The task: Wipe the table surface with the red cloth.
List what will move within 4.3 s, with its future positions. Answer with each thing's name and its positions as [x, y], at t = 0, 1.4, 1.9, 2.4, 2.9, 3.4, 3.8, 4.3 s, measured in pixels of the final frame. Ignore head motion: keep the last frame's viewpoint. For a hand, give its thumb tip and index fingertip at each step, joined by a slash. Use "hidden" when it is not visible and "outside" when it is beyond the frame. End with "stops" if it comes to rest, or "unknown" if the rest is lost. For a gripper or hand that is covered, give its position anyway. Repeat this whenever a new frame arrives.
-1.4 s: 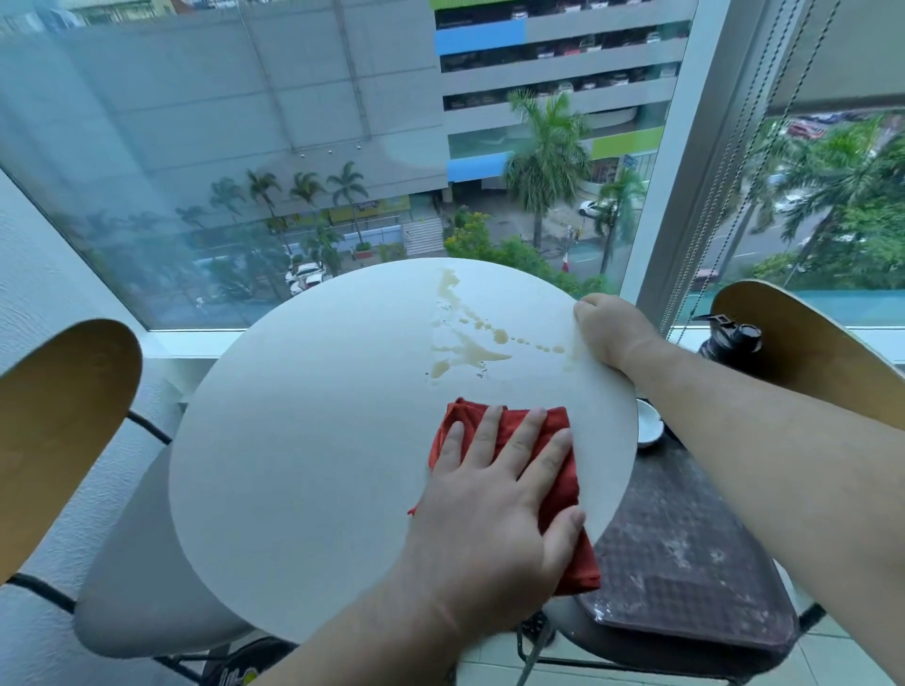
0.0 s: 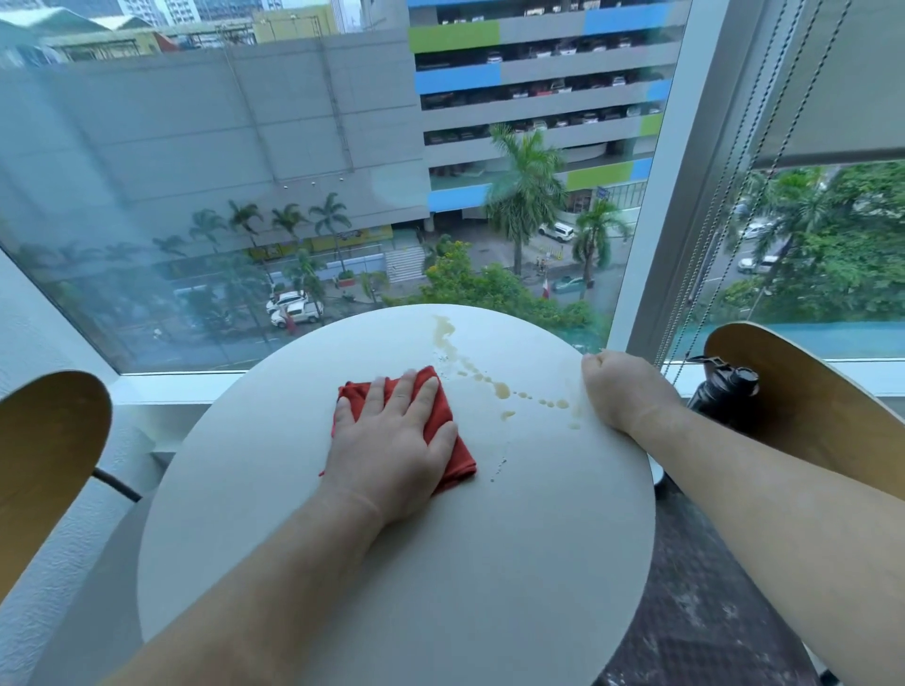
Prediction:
red cloth: [403, 431] [450, 367] [423, 359] [475, 352] [443, 372] [490, 349] [495, 393] [496, 359]
left hand: [451, 418]/[433, 369] [492, 360]/[483, 323] [458, 351]/[450, 317] [514, 347]/[512, 313] [474, 362]/[479, 330] [531, 346]/[527, 315] [530, 388]/[542, 353] [533, 353]/[533, 322]
right hand: [599, 352]/[593, 382] [595, 348]/[590, 382] [598, 349]/[588, 378] [597, 349]/[590, 380] [616, 384]/[609, 418] [621, 386]/[609, 420] [630, 392]/[617, 431] [641, 427]/[629, 458]

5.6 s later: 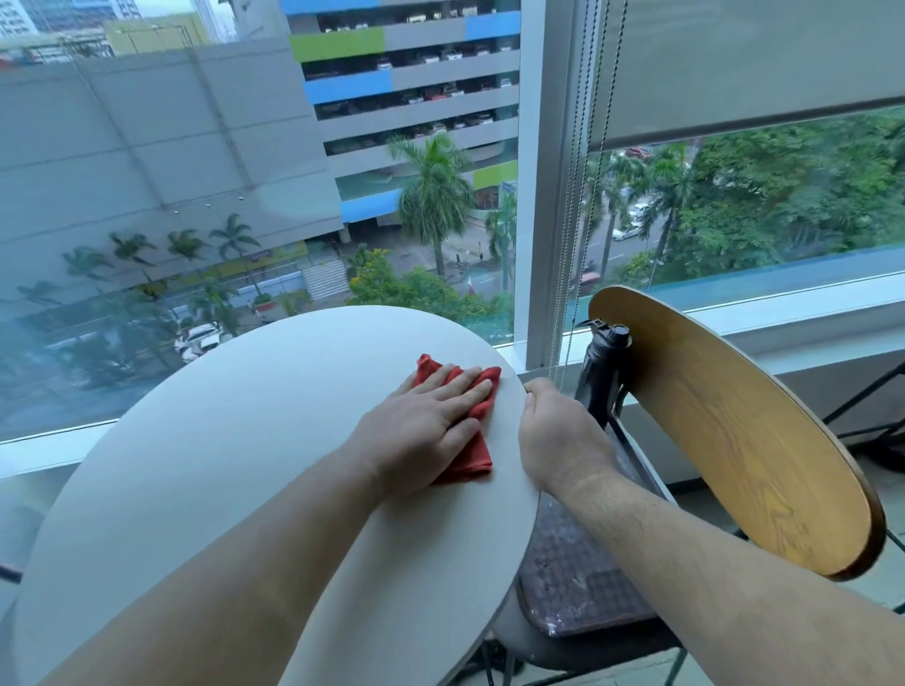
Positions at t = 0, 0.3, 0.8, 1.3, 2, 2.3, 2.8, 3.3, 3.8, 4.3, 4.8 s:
red cloth: [450, 419] [419, 410] [440, 447] [353, 453] [408, 495] [469, 472] [388, 514] [414, 507] [387, 556] [384, 543] [409, 565]
left hand: [475, 417]/[493, 374] [446, 396]/[461, 363] [472, 440]/[484, 390] [387, 431]/[380, 386] [442, 476]/[442, 418] [510, 455]/[503, 403] [418, 495]/[420, 432] [449, 496]/[447, 434] [246, 583]/[262, 546] [58, 624]/[16, 609] [42, 615]/[34, 591]
right hand: [537, 389]/[527, 406] [538, 390]/[527, 408] [534, 389]/[525, 401] [485, 335]/[489, 347] [492, 344]/[492, 361] [488, 341]/[491, 358] [493, 341]/[495, 366] [494, 341]/[495, 366] [396, 473]/[390, 471] [304, 542]/[329, 469] [362, 590]/[352, 501]

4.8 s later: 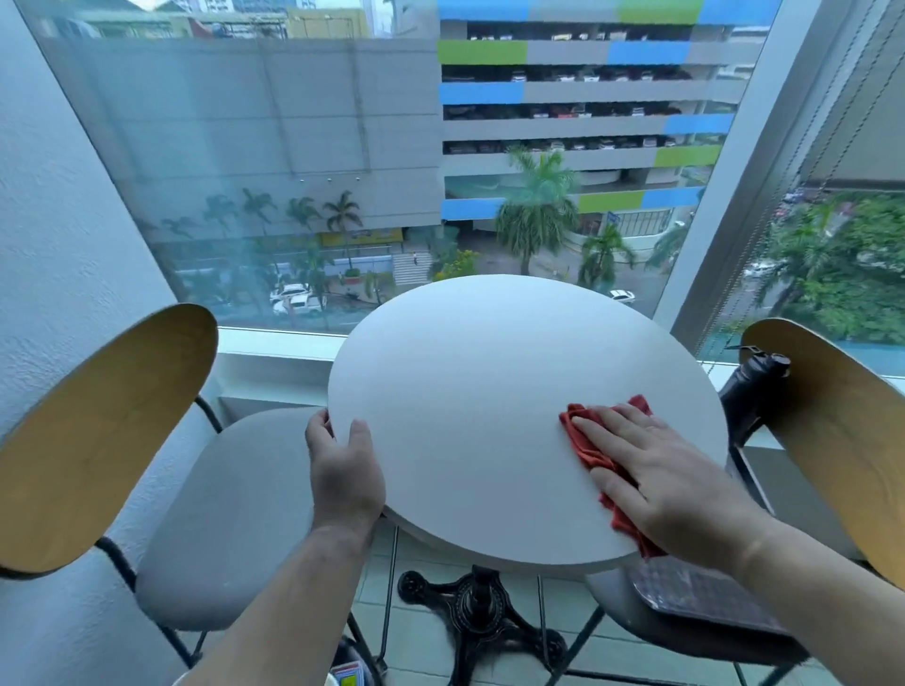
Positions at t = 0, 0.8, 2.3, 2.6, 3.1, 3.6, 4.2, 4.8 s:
red cloth: [625, 467] [379, 449] [400, 530] [412, 556] [454, 557] [699, 567] [854, 548] [780, 550]
left hand: [356, 420]/[342, 407] [307, 402]/[346, 400] [374, 490]/[403, 495] [397, 522]/[425, 543] [399, 511]/[421, 517] [613, 483]/[657, 503] [793, 561]/[812, 506] [753, 525]/[731, 523]
right hand: [597, 468]/[575, 411] [343, 448]/[324, 420] [381, 535]/[365, 539] [401, 595]/[383, 575] [501, 567]/[507, 549] [787, 600]/[788, 472] outside/[892, 524] [823, 546]/[822, 535]

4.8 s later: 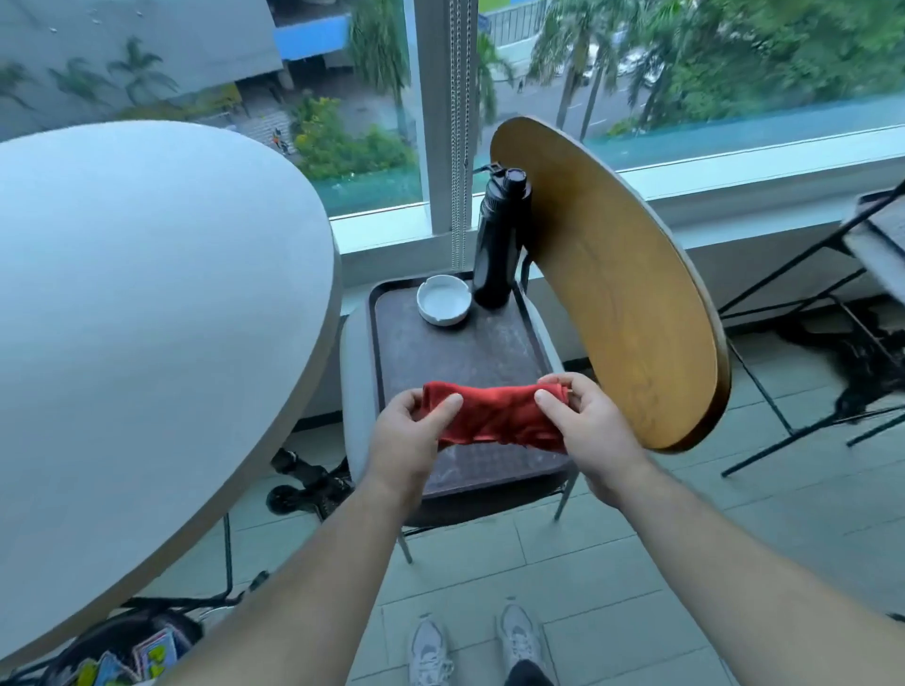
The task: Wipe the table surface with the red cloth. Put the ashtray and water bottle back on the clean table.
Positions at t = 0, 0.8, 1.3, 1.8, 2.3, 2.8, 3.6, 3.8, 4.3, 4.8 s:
red cloth: [495, 416] [504, 439] [504, 440] [497, 441] stops
white round ashtray: [444, 300] [444, 300] [444, 300] [444, 300] [444, 300] [444, 300] [444, 296] [454, 281] [417, 250] [35, 431]
left hand: [461, 401]/[449, 400] [479, 466]/[484, 454] [470, 471]/[487, 445] [469, 336]/[476, 335] [388, 176]/[388, 187] [406, 180]/[378, 202] [404, 178]/[376, 195] [400, 176]/[380, 192] [346, 225]/[347, 196] outside
right hand: [537, 398]/[537, 385] [533, 446]/[523, 439] [545, 450]/[519, 440] [522, 379]/[510, 376] [486, 305]/[480, 315] [461, 309]/[467, 329] [456, 298]/[466, 279] [469, 286]/[480, 265] [457, 261]/[465, 209] [9, 559]/[21, 343]

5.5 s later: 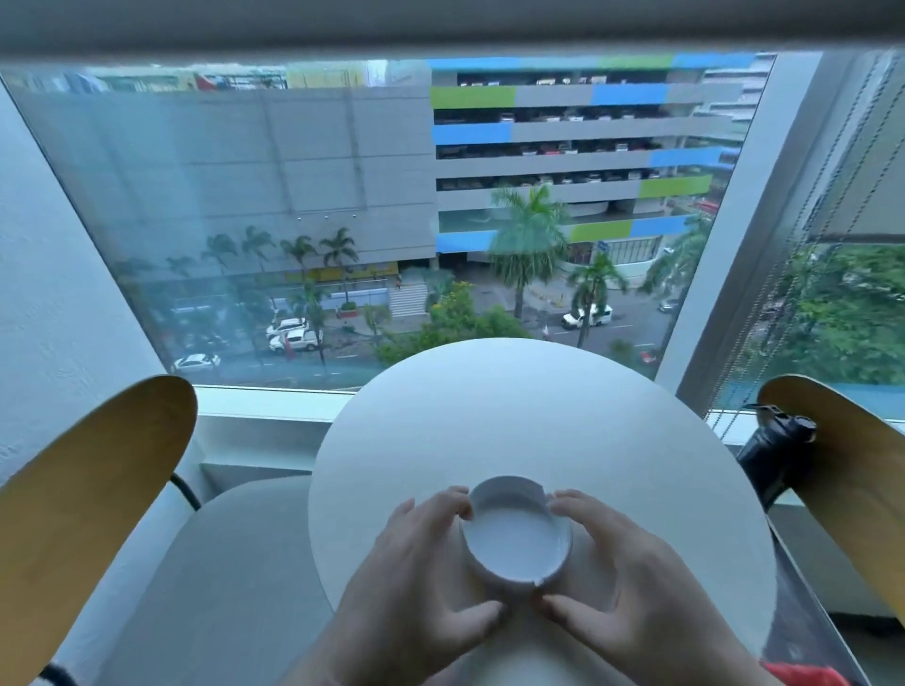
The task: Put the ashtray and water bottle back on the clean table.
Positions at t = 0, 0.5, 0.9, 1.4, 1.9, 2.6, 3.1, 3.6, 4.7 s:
white round ashtray: [515, 533] [490, 456] [472, 391] [468, 355] stops
left hand: [503, 613]/[477, 524] [477, 502]/[452, 467] [467, 421]/[442, 397] [468, 378]/[443, 360] [465, 373]/[448, 350] [462, 369]/[441, 358] [617, 414]/[610, 409] [766, 393]/[749, 401] [732, 390]/[714, 398]
right hand: [544, 615]/[541, 512] [521, 503]/[531, 468] [495, 423]/[502, 396] [489, 378]/[492, 357] [493, 378]/[496, 354] [502, 381]/[509, 374] [702, 473]/[700, 475] [867, 495]/[860, 517] [782, 436]/[809, 430]

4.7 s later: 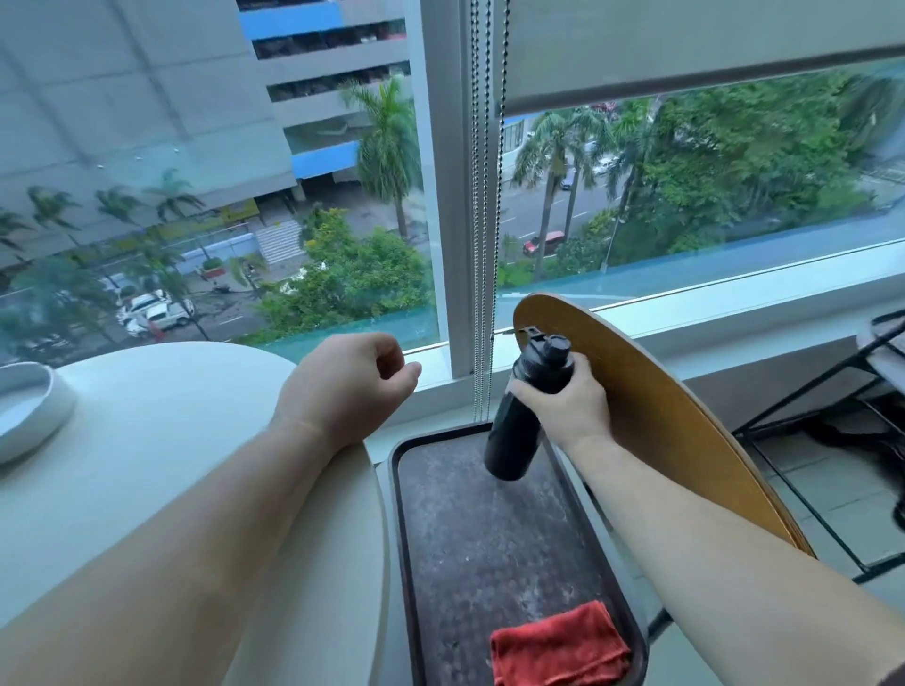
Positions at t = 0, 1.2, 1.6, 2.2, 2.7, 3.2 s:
black water bottle: [526, 407] outside outside [40, 339] [60, 280] [53, 263]
left hand: [413, 362]/[391, 380] outside outside outside outside outside
right hand: [513, 383]/[547, 363] outside/[101, 470] outside outside/[68, 433] [39, 431]/[98, 356] [44, 411]/[100, 348]

